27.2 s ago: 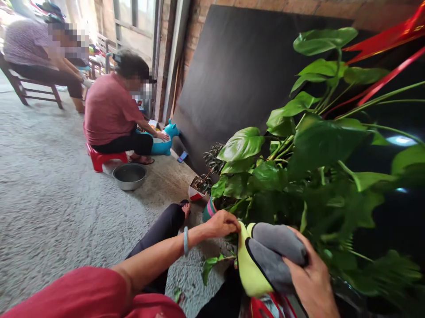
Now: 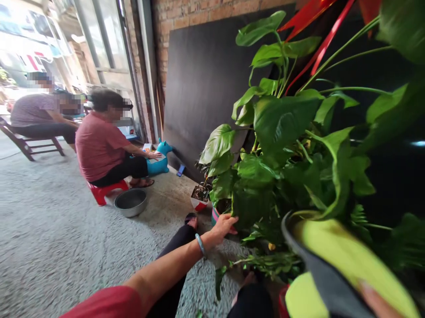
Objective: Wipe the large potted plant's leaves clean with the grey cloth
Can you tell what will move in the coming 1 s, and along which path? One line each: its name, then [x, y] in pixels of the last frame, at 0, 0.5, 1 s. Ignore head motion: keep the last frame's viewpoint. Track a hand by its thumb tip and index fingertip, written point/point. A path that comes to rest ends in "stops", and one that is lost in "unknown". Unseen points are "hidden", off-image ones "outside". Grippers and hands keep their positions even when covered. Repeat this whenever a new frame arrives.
grey and yellow cloth: hidden [257, 275] [267, 168]
left hand: [240, 216]/[238, 220] [218, 208]/[216, 208] [223, 179]/[227, 184]

